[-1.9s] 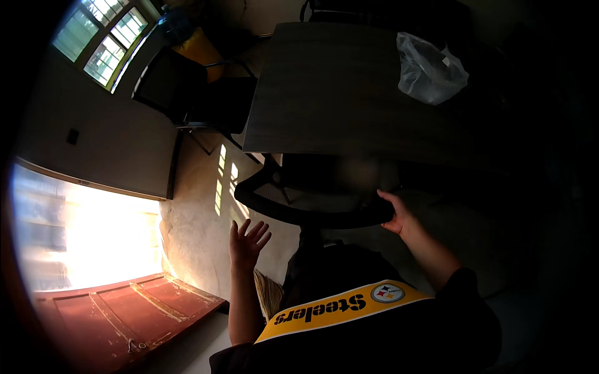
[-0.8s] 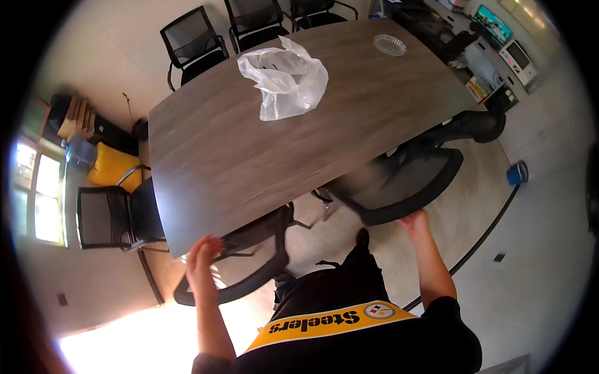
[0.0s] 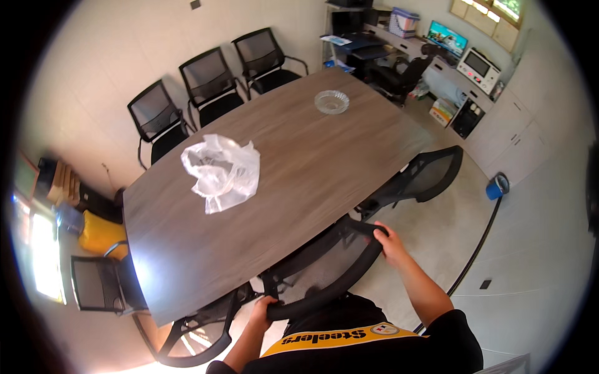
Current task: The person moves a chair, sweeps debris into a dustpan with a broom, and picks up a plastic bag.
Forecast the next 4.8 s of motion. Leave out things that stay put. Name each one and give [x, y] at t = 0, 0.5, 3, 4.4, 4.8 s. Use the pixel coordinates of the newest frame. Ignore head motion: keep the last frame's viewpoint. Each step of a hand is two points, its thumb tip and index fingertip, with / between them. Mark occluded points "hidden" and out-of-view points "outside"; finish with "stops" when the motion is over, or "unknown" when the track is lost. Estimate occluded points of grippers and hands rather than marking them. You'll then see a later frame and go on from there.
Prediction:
left hand: [273, 298]/[277, 298] [359, 224]/[353, 217] [380, 99]/[378, 103] [305, 72]/[308, 74] [302, 75]/[305, 77]
right hand: [377, 231]/[375, 223] [408, 260]/[403, 261] [410, 90]/[410, 91] [296, 59]/[291, 63] [295, 64]/[292, 66]

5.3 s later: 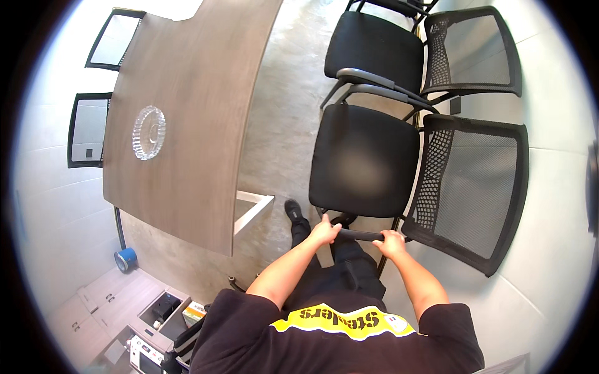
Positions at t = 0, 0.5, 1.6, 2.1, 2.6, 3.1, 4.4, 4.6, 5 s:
black mesh-back chair: [416, 58] [416, 58] [408, 46] [431, 14] stops
left hand: [338, 225]/[328, 222] [248, 230]/[250, 217] [268, 88]/[271, 90] [250, 63]/[256, 64] outside/[293, 1] outside outside outside outside
right hand: [375, 243]/[382, 234] [329, 205]/[331, 199] [340, 89]/[348, 93] [356, 69]/[357, 73] [359, 24]/[360, 26] outside outside outside outside

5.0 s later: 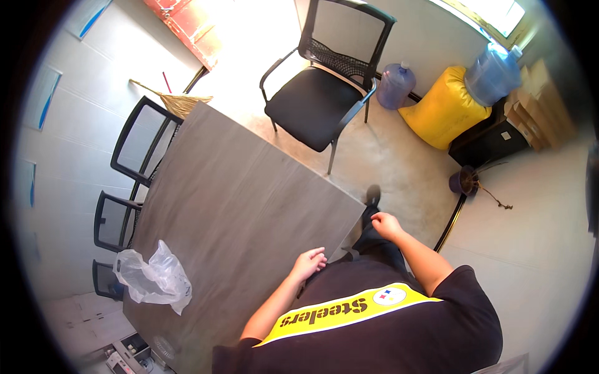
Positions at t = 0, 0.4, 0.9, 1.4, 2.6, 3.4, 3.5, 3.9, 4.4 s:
black mesh-back chair: [323, 89] [323, 89] [323, 89] [334, 75] [318, 82] [326, 37] [321, 37] [329, 55] [346, 74]
left hand: [322, 255]/[324, 249] [372, 179]/[370, 178] [365, 130]/[367, 135] [343, 126]/[348, 132] [325, 154]/[329, 155] [360, 36]/[347, 39] [367, 28]/[347, 28] [357, 31]/[354, 39] [372, 36]/[371, 45]
right hand: [374, 221]/[373, 218] [446, 190]/[445, 191] [422, 74]/[419, 74] [361, 8]/[359, 3] [324, 18]/[325, 19] [352, 19]/[353, 26] [349, 16]/[350, 22] [312, 17]/[311, 21] [363, 34]/[367, 46]

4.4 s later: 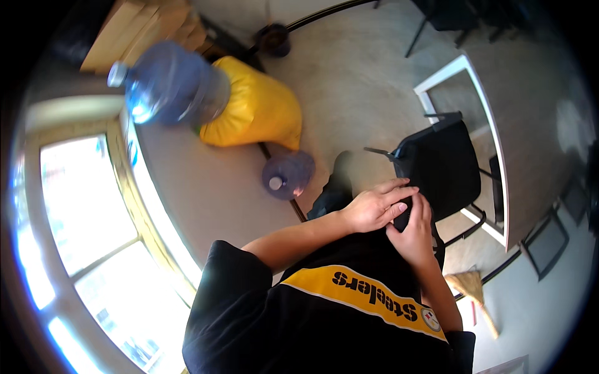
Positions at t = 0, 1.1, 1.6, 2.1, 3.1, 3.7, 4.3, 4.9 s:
black mesh-back chair: [431, 178] [424, 177] [428, 177] [449, 198] stops
empty blue water jug: [286, 175] [285, 171] [285, 169] [291, 193] hidden hidden hidden hidden
left hand: [401, 204]/[409, 190] [281, 180]/[273, 175] [283, 183]/[275, 176] [332, 211]/[331, 202] [429, 267]/[426, 263] [514, 301]/[513, 298] unknown
right hand: [392, 223]/[415, 191] [401, 230]/[429, 196] [399, 229]/[423, 190] [386, 260]/[401, 238] [411, 320]/[408, 318] [495, 297]/[493, 295] [496, 296]/[495, 296] [555, 261]/[555, 261]

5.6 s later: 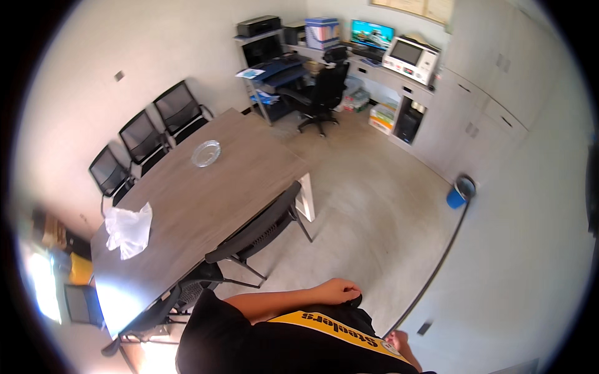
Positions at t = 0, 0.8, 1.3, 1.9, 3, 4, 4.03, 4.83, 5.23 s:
translucent white plastic bag: [128, 229] [128, 229] [129, 226] [151, 216] [379, 210] [391, 129] [389, 122] [379, 91] [352, 75]
left hand: [358, 295]/[360, 293] [249, 233]/[253, 232] [126, 234]/[114, 237] [132, 224]/[129, 217] [329, 235]/[353, 213] [381, 105]/[378, 95] [377, 105]/[374, 97] [349, 73]/[347, 73] [341, 49]/[339, 50]
right hand: [394, 332]/[392, 334] [277, 244]/[270, 245] [187, 245]/[184, 245] [184, 211]/[176, 180] [448, 204]/[448, 205] [415, 105]/[414, 106] [418, 101]/[417, 102] [407, 59]/[404, 60] [376, 89]/[373, 92]

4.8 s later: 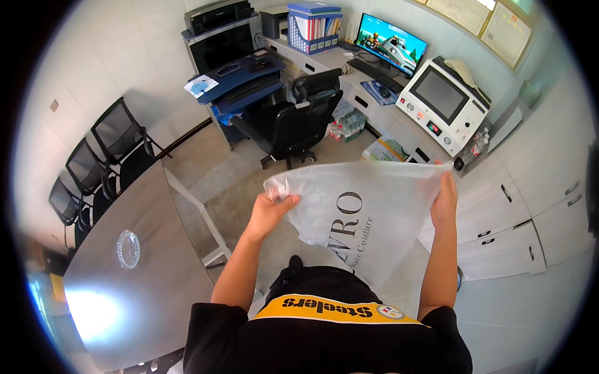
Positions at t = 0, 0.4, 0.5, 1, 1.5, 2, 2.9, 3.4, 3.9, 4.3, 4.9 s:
translucent white plastic bag: [360, 215] [330, 138] [322, 132] [278, 135] [263, 151] [303, 165] [228, 225] [208, 165] [164, 104] [163, 87] [167, 70]
left hand: [295, 202]/[294, 192] [290, 124]/[289, 121] [285, 120]/[284, 117] [237, 146]/[237, 143] [207, 172]/[209, 170] [307, 213]/[308, 215] [219, 208]/[219, 211] [183, 153]/[183, 157] [165, 107]/[154, 93] [162, 91]/[162, 90] [157, 68]/[158, 69]
right hand: [445, 175]/[435, 165] [357, 200]/[355, 189] [345, 204]/[342, 193] [340, 197]/[330, 184] [354, 151]/[349, 158] [372, 152]/[366, 161] [296, 178]/[289, 167] [257, 137]/[257, 134] [192, 84]/[193, 83] [176, 74]/[176, 67] [190, 65]/[192, 65]

